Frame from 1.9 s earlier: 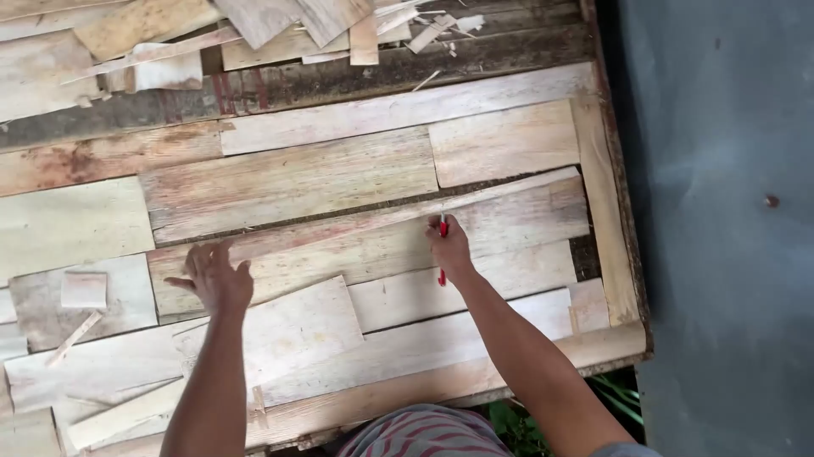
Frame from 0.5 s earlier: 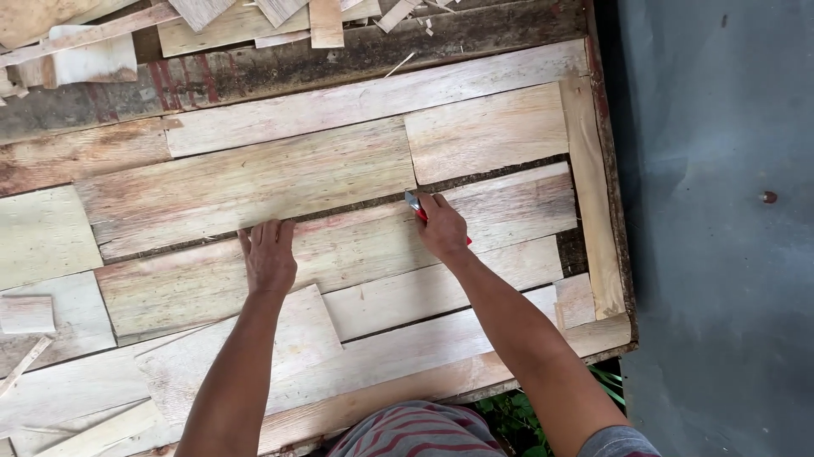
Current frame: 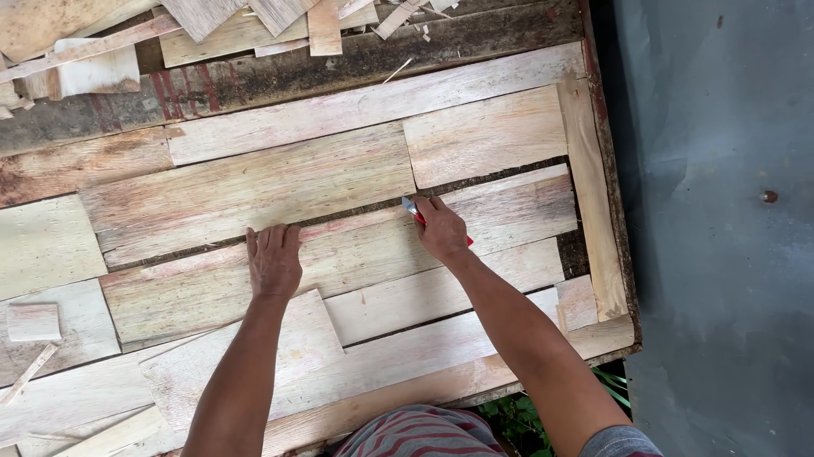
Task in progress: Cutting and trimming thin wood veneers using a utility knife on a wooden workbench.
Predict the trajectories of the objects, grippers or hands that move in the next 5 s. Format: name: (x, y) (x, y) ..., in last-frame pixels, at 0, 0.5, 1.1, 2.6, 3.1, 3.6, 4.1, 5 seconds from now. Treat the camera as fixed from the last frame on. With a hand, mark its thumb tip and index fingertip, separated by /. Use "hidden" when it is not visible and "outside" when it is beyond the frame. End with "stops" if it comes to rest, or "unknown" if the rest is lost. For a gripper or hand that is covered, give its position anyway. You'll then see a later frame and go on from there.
red utility knife: (434, 221) (428, 224) (418, 218) (412, 221) (416, 233) (415, 237) (417, 237) (384, 345)
long narrow pale veneer strip: (374, 220) (356, 220) (337, 219) (327, 223) (336, 233) (344, 239) (342, 241) (281, 363)
left hand: (299, 243)/(295, 229) (291, 241)/(287, 232) (270, 238)/(272, 228) (268, 245)/(271, 231) (273, 251)/(271, 252) (276, 260)/(276, 253) (277, 270)/(273, 257) (186, 389)/(183, 388)
right hand: (416, 219)/(414, 203) (412, 220)/(407, 202) (401, 218)/(395, 199) (397, 221)/(390, 201) (399, 233)/(397, 220) (397, 237)/(391, 220) (399, 237)/(392, 222) (365, 354)/(358, 340)

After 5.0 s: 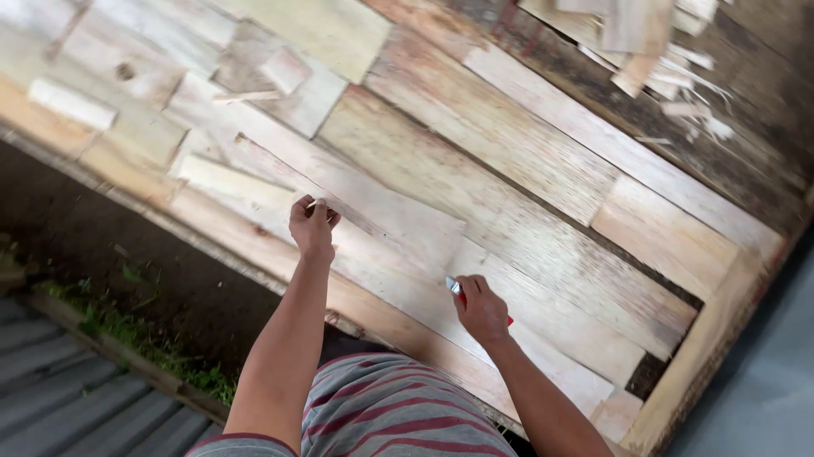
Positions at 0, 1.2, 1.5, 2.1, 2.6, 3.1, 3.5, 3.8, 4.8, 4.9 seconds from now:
red utility knife: (476, 301) (339, 314) (348, 308) (237, 261) (183, 233) (202, 240) (212, 246) stops
long narrow pale veneer strip: (394, 245) (260, 277) (264, 273) (258, 270) (237, 272) (240, 268) (251, 276) (253, 273) (258, 278) (260, 279)
left hand: (320, 201)/(315, 199) (170, 239)/(177, 242) (172, 238)/(180, 240) (182, 244)/(191, 247) (178, 235)/(188, 242) (158, 227)/(169, 233) (149, 223)/(159, 228) (150, 221)/(158, 225) stops
right hand: (455, 295)/(459, 280) (314, 310)/(325, 305) (324, 305)/(334, 299) (210, 257)/(218, 247) (161, 229)/(171, 224) (184, 237)/(190, 228) (192, 249)/(198, 236) (194, 251)/(200, 238) stops

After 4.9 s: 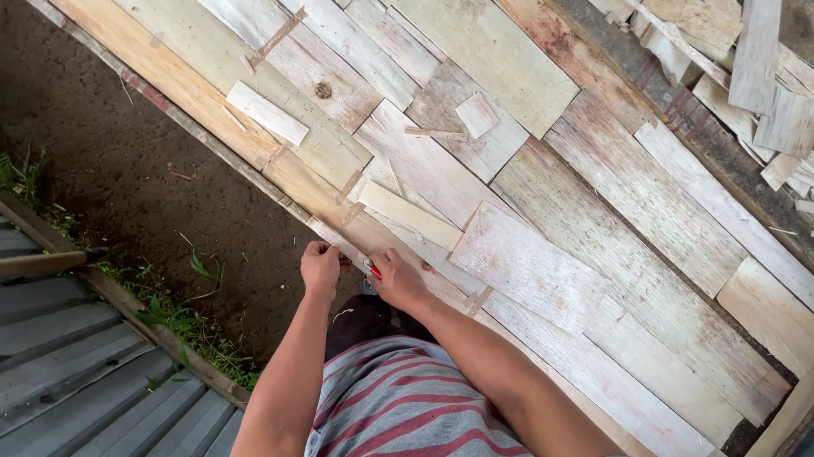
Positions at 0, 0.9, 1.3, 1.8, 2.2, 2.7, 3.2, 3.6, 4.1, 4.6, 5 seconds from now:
red utility knife: (388, 281) (589, 257) (618, 245) (613, 246) (613, 246) (616, 243) (611, 216) (608, 206) (618, 203) hidden hidden
long narrow pale veneer strip: (434, 316) (639, 297) (669, 292) (669, 298) (668, 298) (671, 297) (681, 259) (677, 238) (680, 234) (676, 226) (668, 217)
left hand: (337, 248)/(337, 251) (518, 216)/(519, 199) (530, 221)/(538, 191) (530, 221)/(533, 189) (526, 218)/(530, 190) (533, 210)/(527, 190) (554, 194)/(565, 163) (563, 188)/(573, 157) (560, 190)/(571, 157) (562, 189)/(564, 158) (563, 188)/(562, 163)
right hand: (369, 282)/(371, 263) (570, 250)/(572, 235) (606, 237)/(608, 221) (602, 238)/(605, 221) (600, 237)/(604, 221) (603, 234)/(605, 218) (596, 210)/(598, 195) (591, 203)/(596, 186) (600, 198)/(603, 182) (568, 154)/(569, 156) (553, 154)/(557, 157)

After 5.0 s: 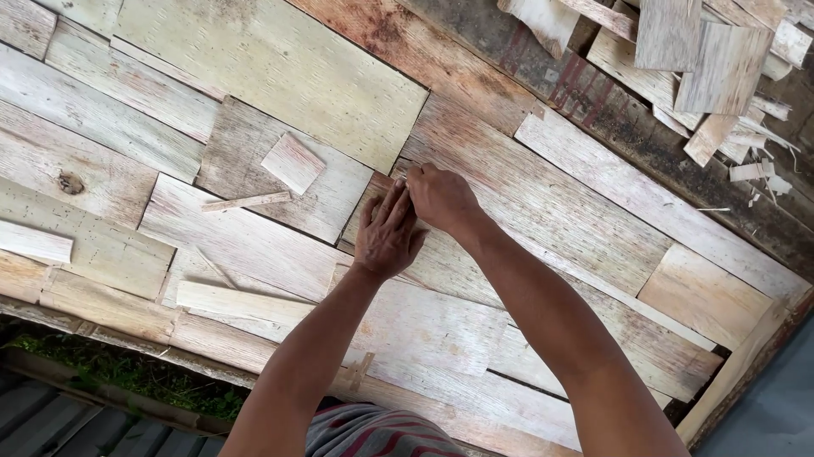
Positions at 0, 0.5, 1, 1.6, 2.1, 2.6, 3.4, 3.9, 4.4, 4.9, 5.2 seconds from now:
red utility knife: hidden hidden hidden (442, 203) (446, 201) hidden hidden (457, 215) (479, 230) stops
long narrow pale veneer strip: (547, 255) (545, 253) (545, 255) (543, 255) (544, 255) (545, 255) (547, 255) (554, 261) (561, 262) (565, 266) (567, 269)
right hand: (411, 183)/(419, 183) (411, 183)/(418, 183) (410, 183)/(417, 183) (434, 200)/(427, 183) (434, 203)/(433, 180) (420, 192)/(421, 182) (421, 197)/(423, 185) (436, 207)/(441, 199) (453, 220)/(458, 214) (458, 229)/(460, 217) (461, 226)/(461, 213)

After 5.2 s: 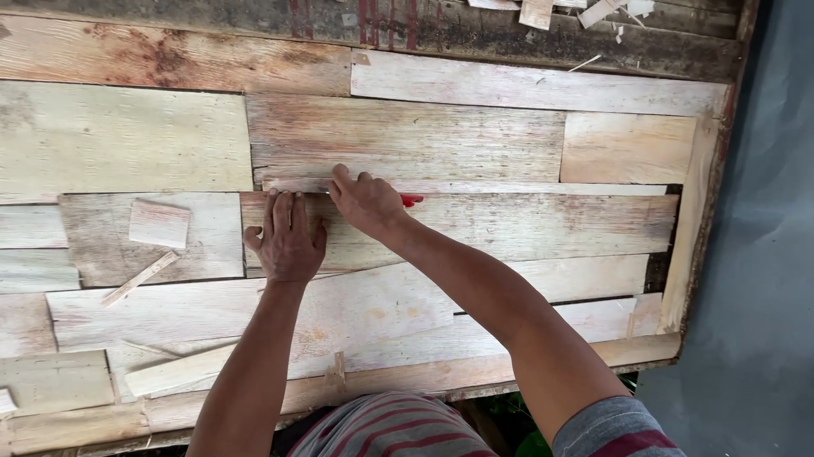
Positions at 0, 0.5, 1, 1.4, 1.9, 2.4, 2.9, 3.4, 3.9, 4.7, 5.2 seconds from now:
red utility knife: (374, 197) (373, 197) (378, 196) (378, 195) (378, 195) (383, 194) (402, 195) (436, 201) (536, 211) (584, 204) (587, 212)
long narrow pale veneer strip: (468, 188) (472, 188) (475, 188) (473, 189) (473, 190) (474, 190) (474, 191) (471, 193) (473, 188) (487, 195) (487, 205)
left hand: (319, 226)/(300, 195) (320, 226)/(300, 196) (317, 226)/(299, 197) (316, 228)/(300, 197) (316, 225)/(299, 197) (317, 225)/(301, 197) (317, 226)/(300, 198) (317, 227)/(299, 199) (335, 222)/(310, 199) (467, 204)/(476, 188) (467, 211)/(472, 199)
right hand: (354, 198)/(347, 187) (353, 197)/(347, 189) (356, 197)/(352, 191) (358, 197)/(355, 193) (356, 195)/(354, 190) (357, 197)/(356, 189) (383, 197)/(378, 188) (416, 203)/(413, 195) (524, 215)/(530, 190) (576, 205)/(576, 190) (579, 212)/(580, 201)

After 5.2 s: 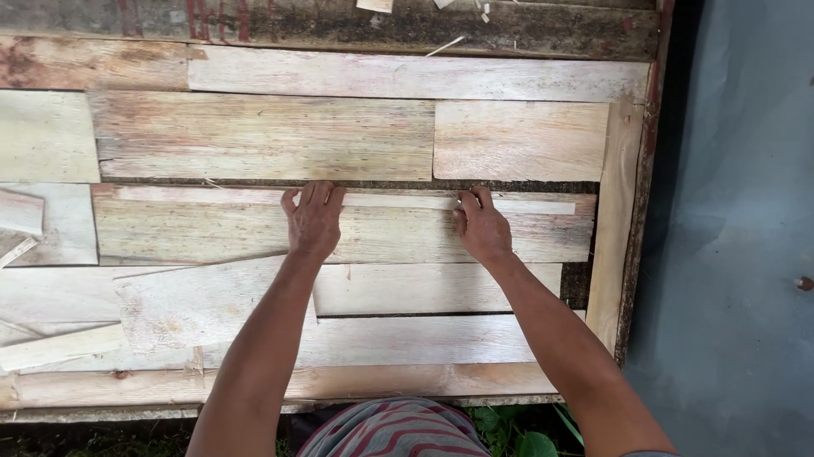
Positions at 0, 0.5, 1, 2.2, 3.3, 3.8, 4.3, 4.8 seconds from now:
red utility knife: (468, 211) (436, 263) (302, 365) hidden (434, 208) (410, 205) (402, 205) (437, 239)
long narrow pale veneer strip: (352, 201) (298, 257) (234, 377) (191, 410) (360, 200) (334, 193) stops
left hand: (338, 207)/(339, 195) (299, 263)/(303, 254) (230, 379)/(228, 375) (75, 420)/(85, 418) (218, 203)/(227, 205) (192, 194)/(198, 196) (185, 195)/(189, 197) (356, 208)/(360, 178)
right hand: (458, 211)/(460, 198) (421, 268)/(426, 251) (290, 376)/(285, 357) (279, 400)/(277, 383) (422, 211)/(425, 195) (399, 206)/(400, 190) (392, 204)/(393, 190) (435, 217)/(439, 218)

